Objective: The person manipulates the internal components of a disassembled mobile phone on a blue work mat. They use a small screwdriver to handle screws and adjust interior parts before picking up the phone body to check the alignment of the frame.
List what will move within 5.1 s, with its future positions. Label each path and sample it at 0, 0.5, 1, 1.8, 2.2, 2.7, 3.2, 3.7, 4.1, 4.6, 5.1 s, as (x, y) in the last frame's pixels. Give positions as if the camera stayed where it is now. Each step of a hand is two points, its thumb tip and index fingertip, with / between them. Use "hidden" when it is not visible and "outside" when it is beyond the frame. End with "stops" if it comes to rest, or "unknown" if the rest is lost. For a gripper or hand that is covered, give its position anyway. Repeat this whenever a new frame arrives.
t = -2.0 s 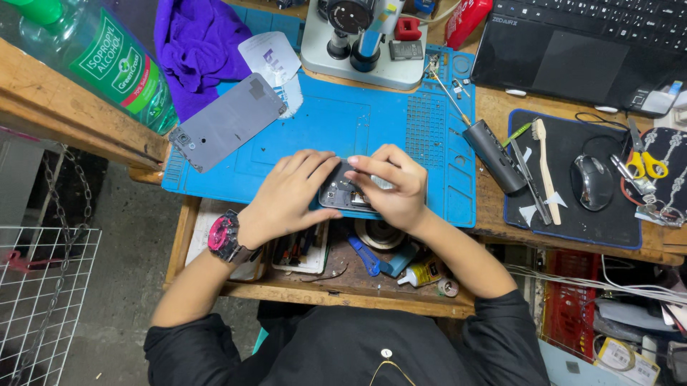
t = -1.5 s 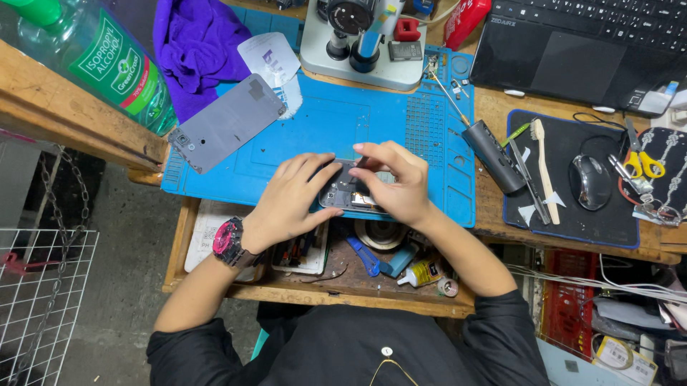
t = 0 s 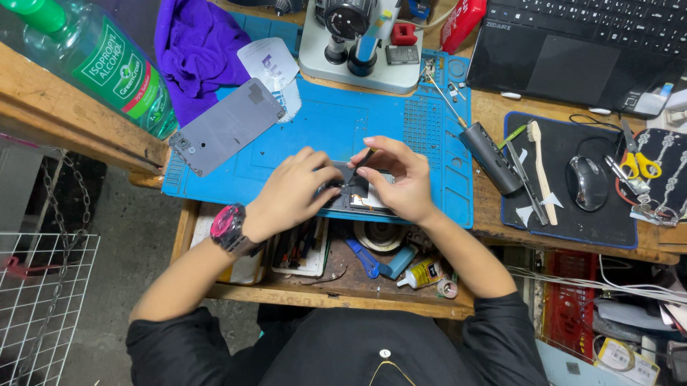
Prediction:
small black screwdriver with yellow cap: (362, 162) (394, 164) (425, 162) (363, 148) (362, 148) (359, 150) (355, 152) (353, 150) stops
left hand: (337, 193)/(337, 180) (344, 188)/(341, 181) (338, 185)/(342, 176) (356, 115)/(361, 108) (339, 134)/(334, 133) (329, 192)/(330, 166) (329, 192)/(328, 167) (331, 170)/(336, 136) (353, 160)/(364, 107) (356, 161)/(362, 108) (364, 162)/(367, 110)
right hand: (361, 172)/(365, 141) (392, 171)/(414, 142) (419, 168)/(448, 140) (362, 152)/(368, 123) (360, 152)/(366, 126) (359, 153)/(367, 128) (358, 156)/(352, 136) (356, 153)/(348, 135) (356, 155)/(351, 128) (360, 153)/(346, 135) (354, 162)/(357, 137)

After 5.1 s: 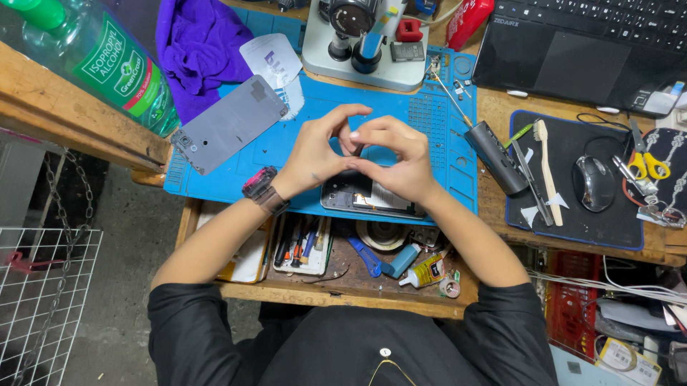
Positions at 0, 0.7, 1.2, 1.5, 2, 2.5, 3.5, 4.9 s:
small black screwdriver with yellow cap: (355, 146) (364, 137) (396, 124) (398, 122) (373, 124) (343, 144) (338, 143) (340, 135)
left hand: (364, 162)/(368, 109) (346, 171)/(345, 156) (347, 166)/(344, 161) (341, 166)/(341, 161) (362, 119)/(363, 111) (328, 115)/(326, 112) (332, 156)/(338, 115) (339, 159)/(337, 97)
right hand: (355, 162)/(357, 137) (362, 143)/(369, 110) (390, 128)/(411, 91) (395, 123)/(416, 86) (368, 132)/(377, 98) (340, 147)/(341, 121) (338, 148)/(330, 131) (337, 143)/(334, 128)

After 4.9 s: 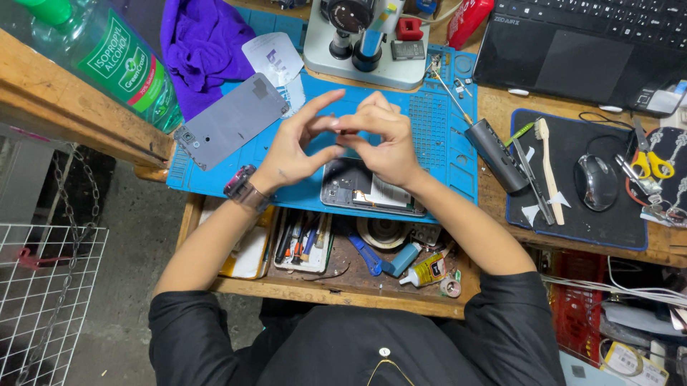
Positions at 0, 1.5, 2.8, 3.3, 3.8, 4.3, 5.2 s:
small black screwdriver with yellow cap: (340, 133) (380, 111) (388, 110) (339, 154) (336, 156) (336, 153) (325, 151)
left hand: (340, 157)/(337, 95) (335, 159)/(329, 155) (362, 119)/(358, 113) (343, 118)/(339, 114) (313, 155)/(314, 147) (330, 163)/(343, 137) (336, 161)/(333, 123)
right hand: (338, 141)/(334, 125) (391, 102)/(406, 78) (394, 105)/(410, 81) (343, 148)/(345, 136) (341, 149)/(343, 137) (341, 151)/(341, 140) (328, 156)/(321, 140)

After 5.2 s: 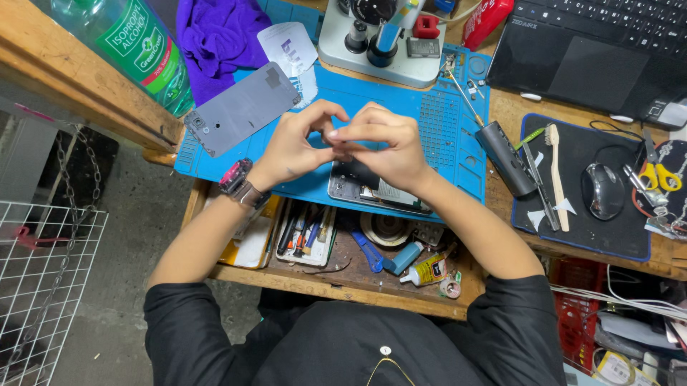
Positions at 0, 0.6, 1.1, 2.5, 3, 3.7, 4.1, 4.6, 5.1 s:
small black screwdriver with yellow cap: (336, 145) (327, 141) (335, 138) (344, 143) (376, 126) (446, 86) (449, 81) (435, 79) (357, 135)
left hand: (346, 156)/(345, 117) (349, 150)/(337, 143) (350, 149)/(346, 134) (335, 167)/(336, 156) (333, 162)/(330, 159) (355, 129)/(352, 122) (361, 114)/(365, 107) (358, 115)/(366, 102) (342, 201)/(339, 128)
right hand: (339, 151)/(334, 133) (331, 155)/(327, 136) (336, 156)/(332, 129) (345, 137)/(337, 124) (383, 121)/(383, 104) (452, 77)/(470, 49) (453, 75)/(454, 61) (435, 75)/(437, 52) (355, 140)/(357, 106)

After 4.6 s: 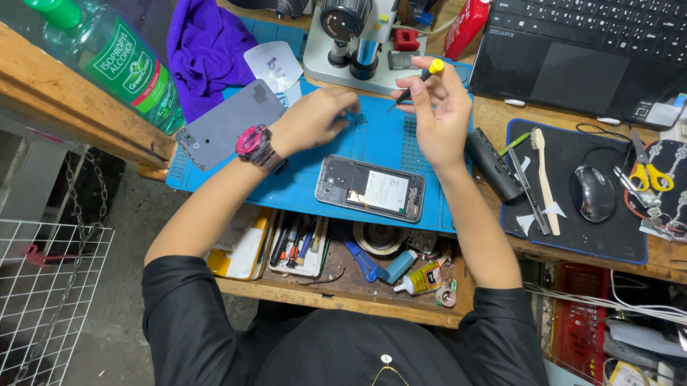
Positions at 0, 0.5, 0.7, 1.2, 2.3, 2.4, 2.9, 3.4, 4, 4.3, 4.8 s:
small black screwdriver with yellow cap: (414, 86) (342, 142) (333, 146) (329, 154) (321, 162) (319, 162) (323, 159) (322, 161) (320, 164) (325, 155) (387, 137)
left hand: (345, 123)/(353, 110) (331, 206)/(325, 135) (330, 207)/(324, 137) (332, 204)/(323, 145) (332, 176)/(325, 152) (327, 174)/(327, 147) (329, 178)/(331, 157) (330, 178)/(330, 161) (315, 183)/(315, 168) (320, 186)/(319, 174) (314, 183)/(318, 178)
right hand: (414, 81)/(415, 60) (341, 147)/(340, 113) (333, 155)/(332, 125) (327, 160)/(328, 133) (324, 163)/(313, 144) (324, 161)/(312, 139) (329, 160)/(317, 137) (330, 163)/(311, 142) (318, 179)/(309, 149) (327, 160)/(317, 132) (386, 143)/(403, 108)

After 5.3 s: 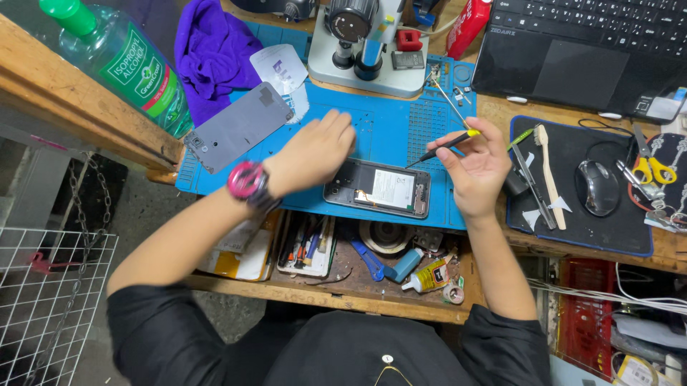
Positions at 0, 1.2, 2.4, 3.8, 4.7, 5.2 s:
small black screwdriver with yellow cap: (442, 148) (348, 161) (340, 162) (391, 141) (426, 176) (408, 171)
left hand: (346, 153)/(343, 144) (327, 165)/(331, 156) (349, 172)/(360, 111) (337, 183)/(336, 179) (355, 145)/(354, 138) (363, 124)/(364, 120)
right hand: (439, 152)/(466, 119) (351, 167)/(351, 144) (337, 175)/(338, 153) (392, 147)/(405, 115) (429, 179)/(449, 150) (412, 171)/(427, 146)

